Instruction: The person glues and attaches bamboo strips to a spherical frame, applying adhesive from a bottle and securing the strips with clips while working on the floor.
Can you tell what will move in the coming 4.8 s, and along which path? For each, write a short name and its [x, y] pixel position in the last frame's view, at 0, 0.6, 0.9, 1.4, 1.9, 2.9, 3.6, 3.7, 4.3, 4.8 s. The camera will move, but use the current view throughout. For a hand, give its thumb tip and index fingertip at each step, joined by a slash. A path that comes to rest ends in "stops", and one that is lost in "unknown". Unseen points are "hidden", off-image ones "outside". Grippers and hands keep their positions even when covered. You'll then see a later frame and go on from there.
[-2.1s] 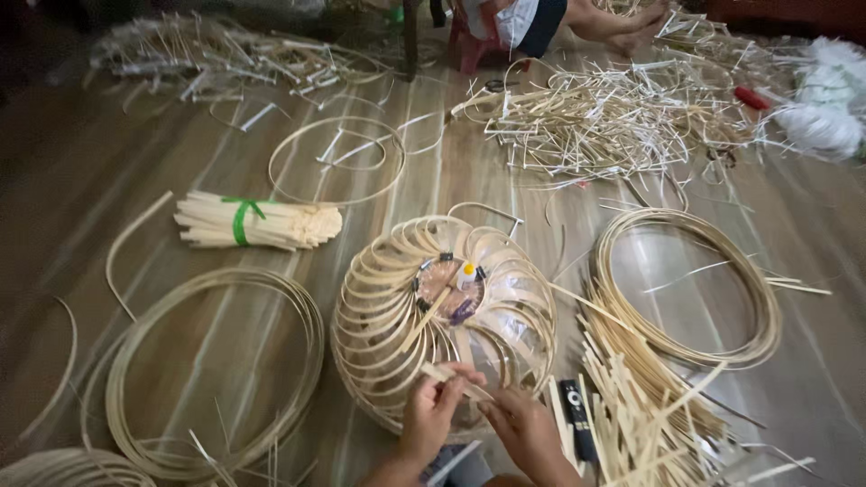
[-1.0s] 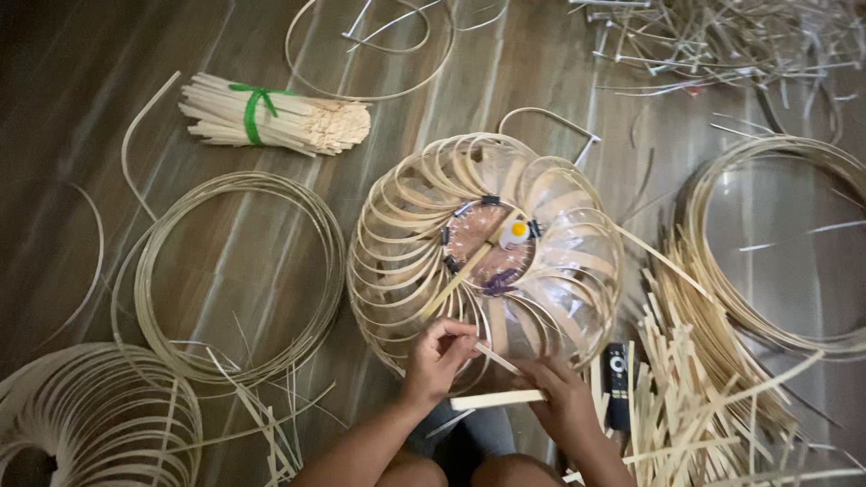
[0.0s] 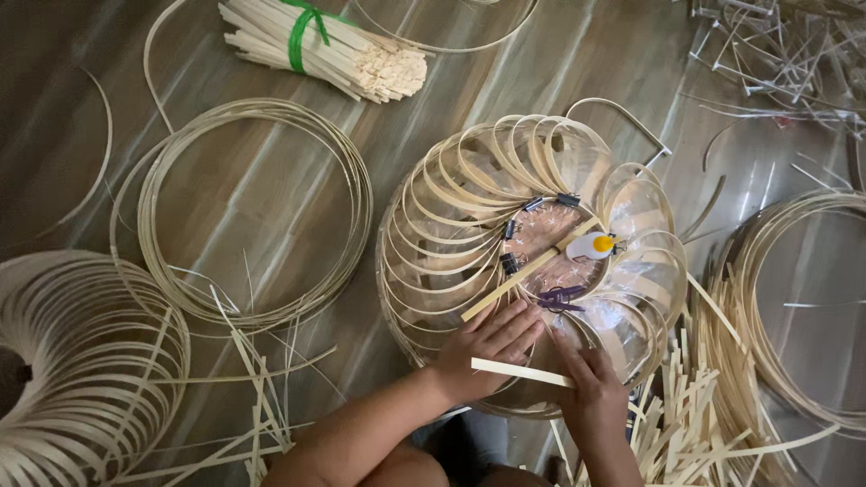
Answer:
glue bottle with yellow cap: [591, 246] [591, 246] [591, 246] [591, 246] [591, 246] [591, 246] [591, 246] [591, 246] [591, 246] [630, 294]
purple snips: [562, 298] [562, 298] [562, 298] [562, 298] [648, 331] hidden hidden hidden [598, 434] [598, 434]
long flat bamboo strip: [566, 341] [562, 338] [561, 337] [560, 353] [572, 376] [562, 366] [556, 364] [555, 364] [581, 390] [576, 395]
long flat bamboo strip: [524, 373] [526, 373] [527, 373] [549, 324] [680, 349] [579, 341] [571, 334] [571, 333] [598, 378] [600, 393]
left hand: [525, 355]/[539, 322] [521, 355]/[534, 322] [522, 355]/[537, 324] [525, 356]/[530, 330] [534, 369]/[543, 320] [531, 369]/[538, 320] [528, 367]/[536, 318] [529, 366]/[535, 317] [530, 372]/[537, 320] [524, 368]/[533, 318]
right hand: [560, 377]/[558, 335] [571, 370]/[557, 334] [566, 375]/[558, 335] [586, 329]/[603, 280] [656, 361]/[678, 339] [585, 366]/[579, 343] [580, 360]/[574, 341] [578, 360]/[574, 340] [564, 283]/[605, 234] [608, 307]/[639, 288]

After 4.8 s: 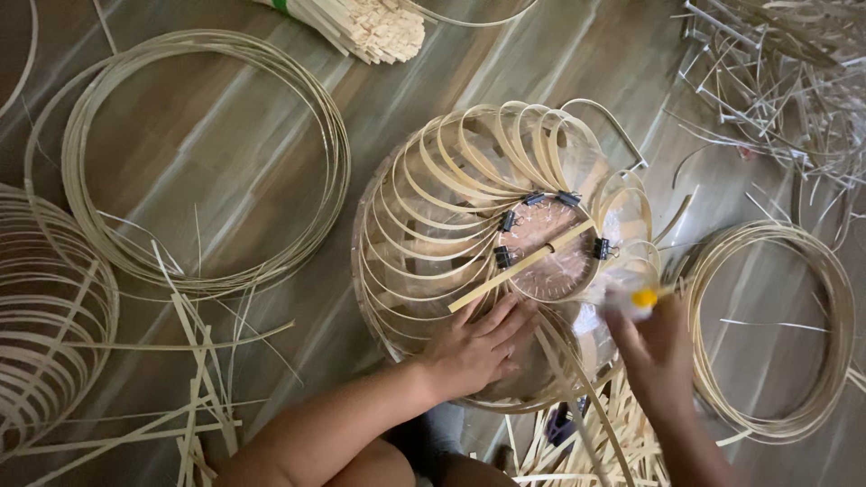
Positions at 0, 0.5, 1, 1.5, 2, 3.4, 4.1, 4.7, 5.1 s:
glue bottle with yellow cap: [631, 302] [563, 362] [555, 354] [557, 355] [565, 361] [582, 254] [551, 221] stops
black binder clip: [602, 249] [602, 249] [602, 249] [602, 249] [602, 249] [602, 249] [602, 249] [612, 259] [527, 286]
long flat bamboo strip: [568, 395] hidden hidden hidden hidden [573, 382] [571, 377] [579, 394] [569, 388]
right hand: [608, 313]/[637, 297] [553, 381]/[577, 354] [543, 365]/[567, 339] [548, 366]/[572, 345] [551, 371]/[576, 349] [564, 269]/[588, 254] [597, 269]/[623, 257] [628, 265]/[622, 260] [538, 287]/[540, 276]

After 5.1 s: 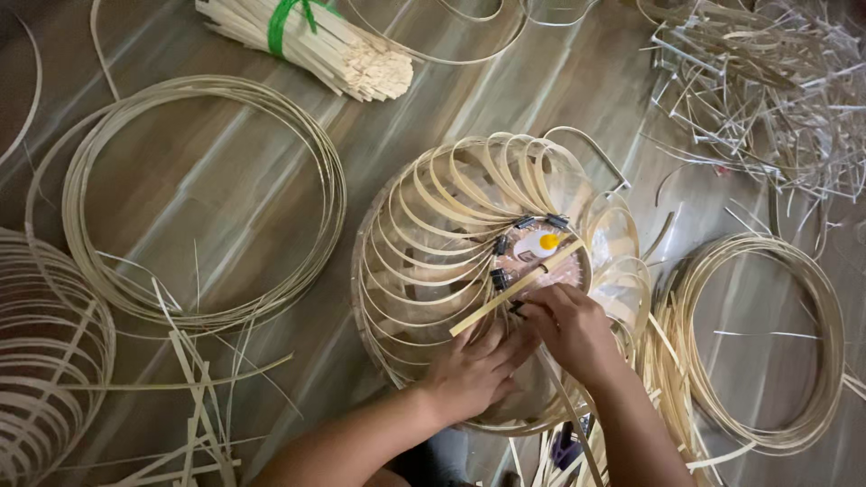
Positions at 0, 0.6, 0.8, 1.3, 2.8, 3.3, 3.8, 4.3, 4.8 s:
long flat bamboo strip: [568, 409] [564, 405] [563, 404] [567, 407] [593, 431] [582, 416] [572, 402] [570, 400] [579, 402]
long flat bamboo strip: [589, 403] [591, 402] [593, 401] [597, 406] [612, 430] hidden hidden hidden hidden
right hand: [531, 309]/[531, 298] [524, 308]/[524, 298] [524, 304]/[524, 296] [531, 318]/[536, 288] [628, 486]/[637, 454] [530, 306]/[536, 288] stops

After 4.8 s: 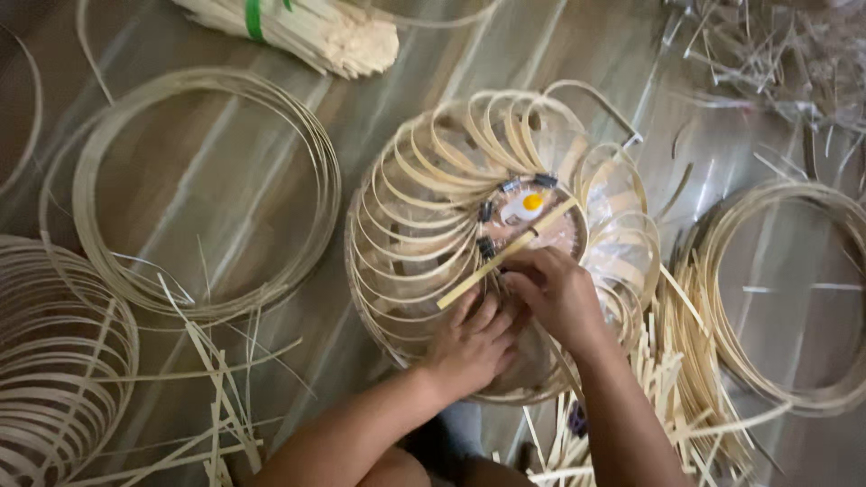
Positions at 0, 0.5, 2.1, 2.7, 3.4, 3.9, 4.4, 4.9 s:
black binder clip: [502, 275] [508, 278] [555, 280] stops
long flat bamboo strip: [568, 372] [564, 372] [635, 406] [635, 406] [596, 372] [573, 359] [571, 347] [625, 338]
left hand: [515, 351]/[525, 310] [515, 355]/[512, 323] [407, 384]/[411, 345] [367, 370]/[378, 362] [403, 370]/[408, 360] [438, 378]/[439, 374] [416, 382]/[428, 368] [390, 389]/[400, 373]
right hand: [514, 279]/[514, 256] [519, 275]/[520, 259] [558, 443]/[556, 422] [581, 438]/[609, 419] [508, 422]/[510, 409] [494, 403]/[498, 394] [492, 392]/[494, 391] [531, 450]/[530, 443]

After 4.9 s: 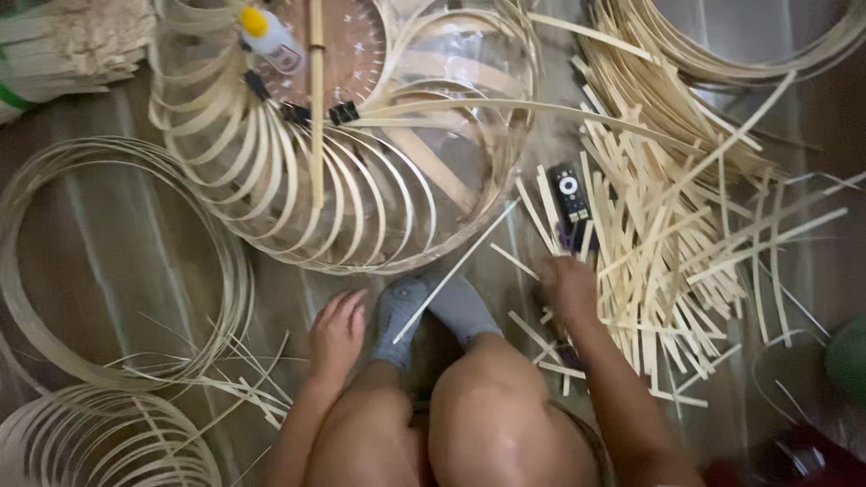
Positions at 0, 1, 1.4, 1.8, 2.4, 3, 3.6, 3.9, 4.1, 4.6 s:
knife with wooden handle: hidden [473, 306] [457, 292] [444, 287] [394, 283] [319, 297] [308, 296] [311, 293] [309, 299] [328, 338]
long flat bamboo strip: [521, 126] [521, 126] [521, 126] [521, 126] [521, 126] [499, 138] [448, 127] [450, 130] [446, 134] [439, 137]
left hand: [360, 306]/[361, 288] [365, 300]/[367, 286] [359, 308]/[360, 293] [357, 312]/[356, 295] [382, 320]/[353, 279] [348, 290]/[324, 270] [338, 291]/[313, 274] [340, 291]/[318, 273] [343, 294]/[322, 277] [359, 336]/[342, 314]
right hand: [541, 274]/[540, 268] [474, 329]/[467, 301] [449, 315]/[461, 284] [438, 308]/[451, 278] [410, 285]/[391, 259] [545, 265]/[529, 228] [421, 259]/[410, 253] [422, 255]/[408, 250] stops

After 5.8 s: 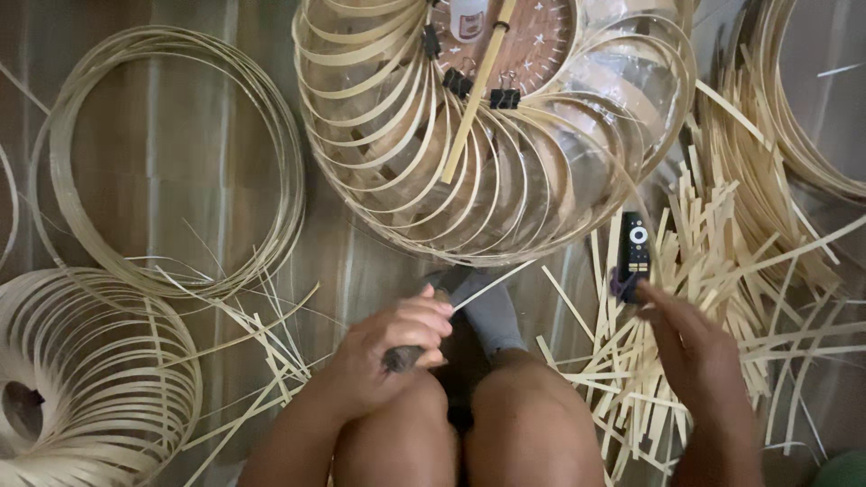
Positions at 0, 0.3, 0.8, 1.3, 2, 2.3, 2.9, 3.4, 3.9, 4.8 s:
round bamboo frame on a mold: [495, 92] [495, 92] [495, 92] [495, 92] [495, 92] [495, 92] [495, 92] [495, 92] [502, 71] [461, 73]
knife with wooden handle: [411, 341] [433, 339] [416, 331] [414, 341] [657, 384] [708, 305] [580, 306] [602, 314] stops
long flat bamboo strip: [625, 183] [609, 233] [595, 177] [584, 180] [603, 172] stops
left hand: [443, 358]/[432, 338] [444, 336]/[435, 316] [438, 308]/[417, 290] [440, 313]/[420, 292] [514, 346]/[528, 288] [445, 299]/[451, 257] [421, 284]/[441, 265] [418, 286]/[453, 266] [414, 283]/[432, 259] [336, 263]/[310, 218]
right hand: [652, 316]/[646, 284] [661, 428]/[604, 360] [518, 270]/[520, 264] [514, 269]/[508, 256] [512, 319]/[519, 278] [642, 300]/[647, 287] [565, 315]/[579, 297] [561, 301]/[574, 283] [598, 248]/[604, 232] [580, 250]/[582, 239]

